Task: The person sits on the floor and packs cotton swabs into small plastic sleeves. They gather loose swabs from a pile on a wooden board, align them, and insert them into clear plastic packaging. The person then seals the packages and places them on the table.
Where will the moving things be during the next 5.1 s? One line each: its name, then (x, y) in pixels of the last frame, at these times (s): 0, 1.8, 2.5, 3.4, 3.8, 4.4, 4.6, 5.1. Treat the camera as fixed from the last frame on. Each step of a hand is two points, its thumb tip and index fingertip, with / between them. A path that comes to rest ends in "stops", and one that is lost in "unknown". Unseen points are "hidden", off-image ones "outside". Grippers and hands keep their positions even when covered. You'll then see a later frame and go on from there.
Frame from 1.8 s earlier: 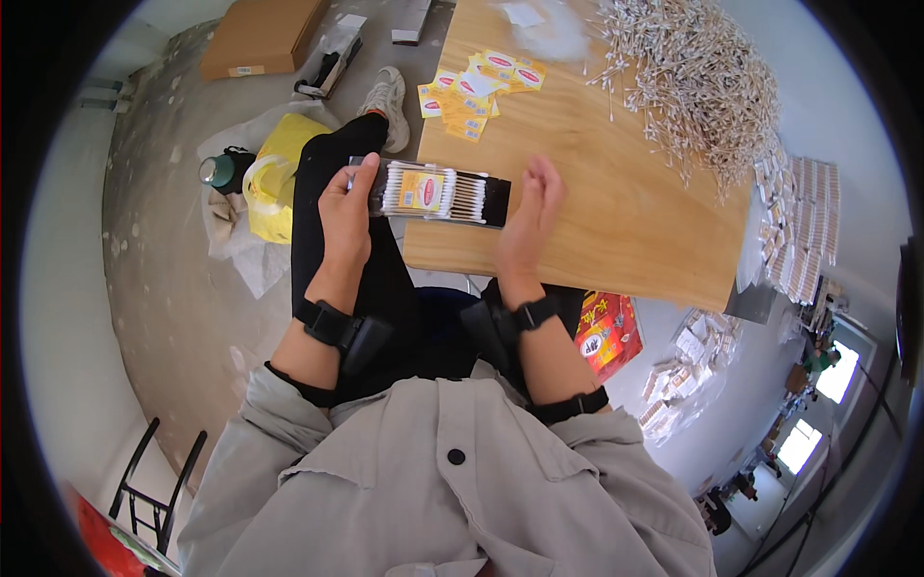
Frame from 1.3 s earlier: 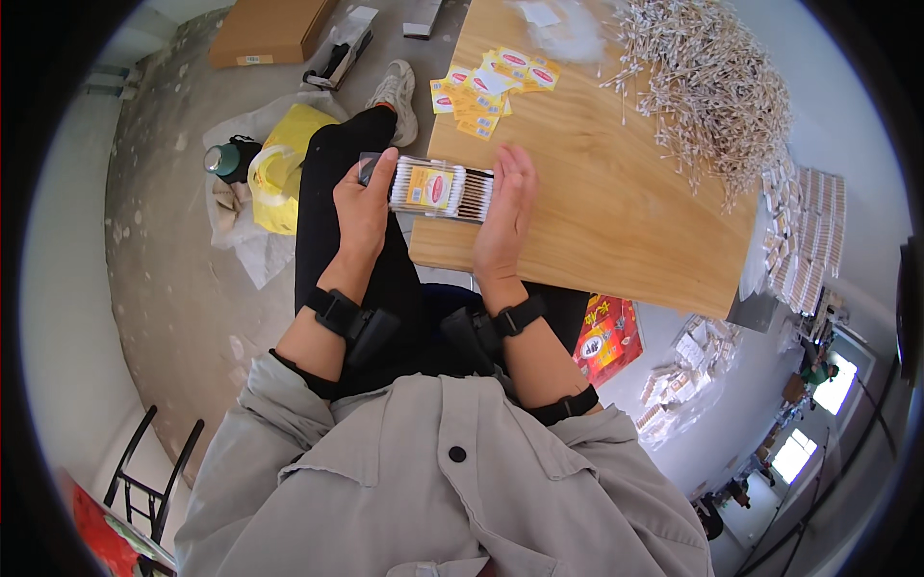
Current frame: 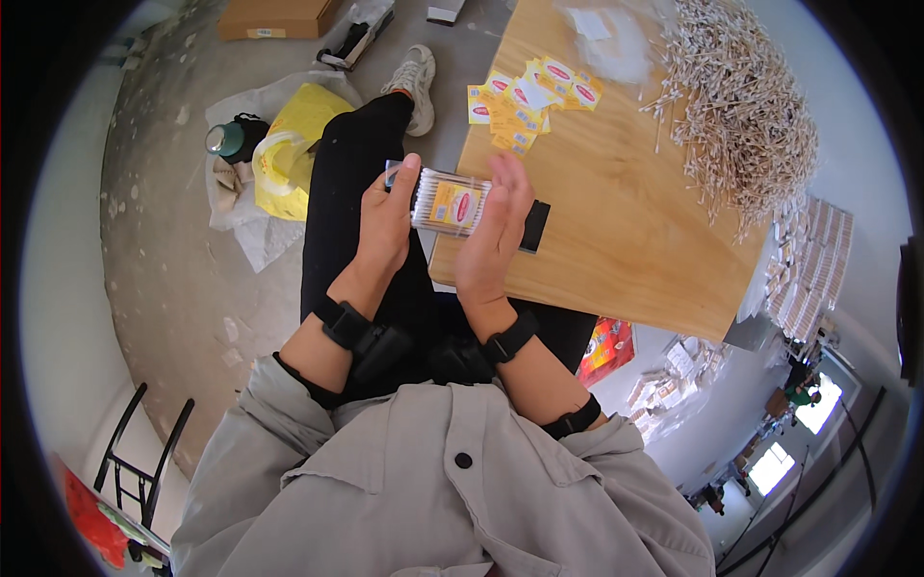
bunch of wooden cotton swabs: hidden (657, 156) (614, 227) (608, 219) stops
left hand: (414, 157)/(424, 173) (549, 252)/(563, 234) (573, 245)/(616, 204) (580, 273)/(618, 195) (573, 283)/(613, 208) (566, 283)/(612, 217) (573, 276)/(610, 200) (579, 273)/(609, 193)
right hand: (501, 187)/(506, 152) (657, 176)/(662, 167) (616, 233)/(642, 218) (620, 222)/(628, 209) (614, 229)/(624, 225) (615, 232)/(622, 228) (621, 230)/(632, 223) (603, 233)/(614, 229)

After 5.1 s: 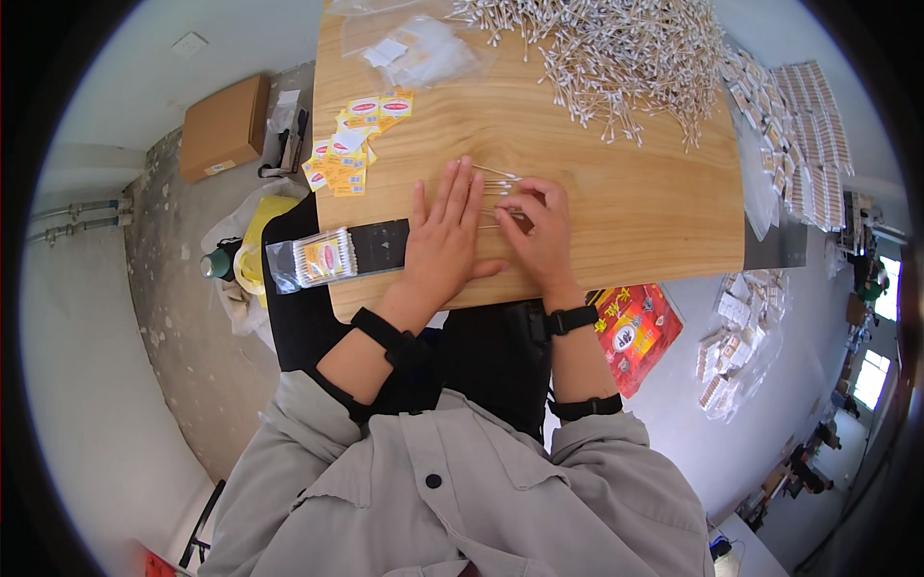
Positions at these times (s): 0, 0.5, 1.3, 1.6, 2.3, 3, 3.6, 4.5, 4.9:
bunch of wooden cotton swabs: (488, 199) (488, 200) (493, 196) (497, 198) (481, 195) (492, 211) (475, 219) (458, 239) (460, 239)
left hand: (501, 264)/(476, 175) (499, 273)/(476, 189) (497, 269)/(472, 172) (491, 270)/(480, 170) (485, 227)/(440, 175) (478, 249)/(478, 185) (484, 273)/(461, 200) (481, 298)/(443, 217) (483, 296)/(444, 216)
right hand: (499, 214)/(506, 205) (504, 210)/(509, 202) (552, 191)/(559, 173) (561, 190)/(561, 170) (543, 176)/(527, 152) (569, 179)/(551, 156) (515, 194)/(505, 167) (578, 130)/(582, 125) (543, 150)/(549, 138)

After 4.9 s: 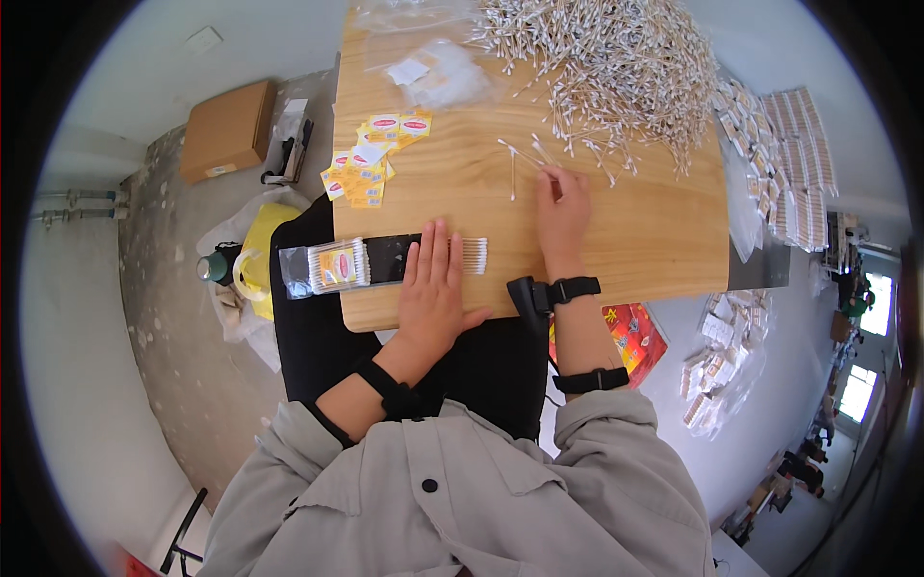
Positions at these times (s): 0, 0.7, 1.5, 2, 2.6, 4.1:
bunch of wooden cotton swabs: (466, 255) (467, 256) (468, 253) hidden hidden (431, 254)
single cotton swab: (525, 157) (475, 222) hidden hidden hidden hidden
right hand: (546, 175)/(552, 165) (482, 222)/(484, 216) (533, 185)/(546, 172) (578, 181)/(580, 178) (550, 191)/(562, 184) (480, 221)/(483, 197)

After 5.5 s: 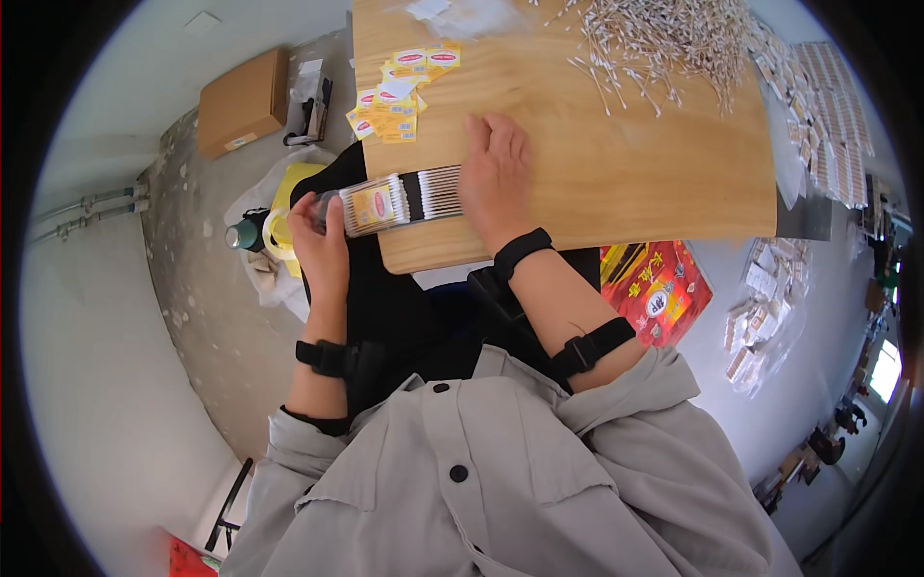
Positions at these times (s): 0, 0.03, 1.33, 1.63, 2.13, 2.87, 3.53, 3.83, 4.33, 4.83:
clear plastic swab sleeve with yellow label: (368, 206) (368, 206) (378, 210) (379, 207) (387, 204) (391, 207) (393, 209) (394, 204) (388, 201) (378, 205)
bunch of wooden cotton swabs: (440, 192) (441, 192) (415, 197) (412, 198) (425, 194) hidden hidden hidden hidden hidden
left hand: (342, 202)/(307, 197) (338, 198)/(312, 196) (337, 191)/(355, 195) (337, 189)/(352, 196) (335, 185)/(356, 194) (345, 188)/(363, 197) (350, 184)/(363, 209) (345, 187)/(362, 203) (376, 212)/(378, 210) (375, 197)/(379, 191)
right hand: (474, 149)/(474, 120) (473, 149)/(472, 120) (440, 151)/(442, 120) (434, 152)/(434, 123) (463, 159)/(461, 137) (404, 173)/(405, 151) (391, 166)/(387, 141) (399, 162)/(390, 142) (416, 153)/(397, 139) (385, 166)/(375, 145)

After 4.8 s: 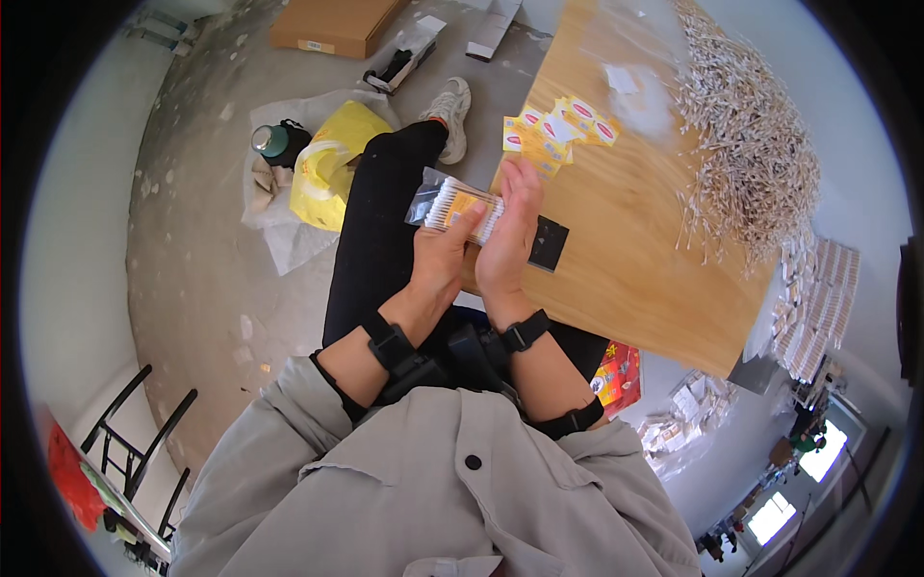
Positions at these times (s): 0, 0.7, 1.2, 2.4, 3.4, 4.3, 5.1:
clear plastic swab sleeve with yellow label: (461, 208) (452, 205) (348, 184) (421, 279) (502, 285) (548, 299) (547, 285)
left hand: (478, 205)/(477, 199) (473, 200)/(472, 195) (368, 168)/(365, 156) (426, 257)/(439, 233) (461, 281)/(476, 254) (541, 303)/(545, 287) (529, 280)/(533, 267)
right hand: (518, 191)/(510, 161) (506, 182)/(503, 152) (419, 132)/(403, 98) (493, 302)/(517, 287) (559, 298)/(571, 291) (573, 315)/(579, 311) (572, 298)/(576, 291)

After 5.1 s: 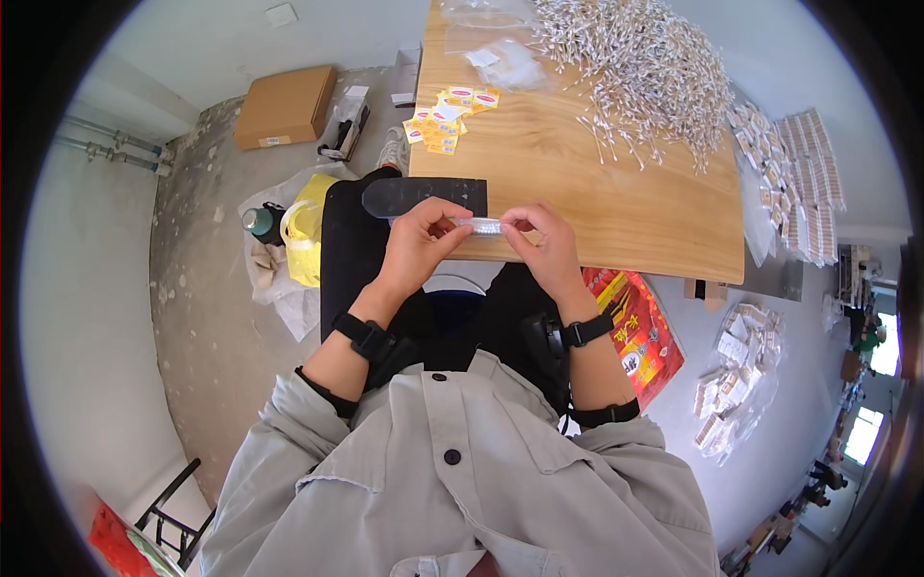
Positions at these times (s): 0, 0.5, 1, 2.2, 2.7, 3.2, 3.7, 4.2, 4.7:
left hand: (465, 229)/(465, 219) (475, 232)/(475, 227) (476, 220)/(467, 224) (466, 240)/(463, 231) (470, 219)/(467, 230) (473, 224)/(473, 236) (473, 220)/(471, 234) (470, 220)/(470, 235) (478, 244)/(485, 226)
right hand: (504, 227)/(506, 220) (494, 230)/(496, 224) (489, 223)/(479, 226) (502, 219)/(481, 225) (494, 223)/(477, 221) (502, 229)/(480, 229) (490, 251)/(481, 230) (483, 242)/(481, 234) (490, 228)/(478, 229)

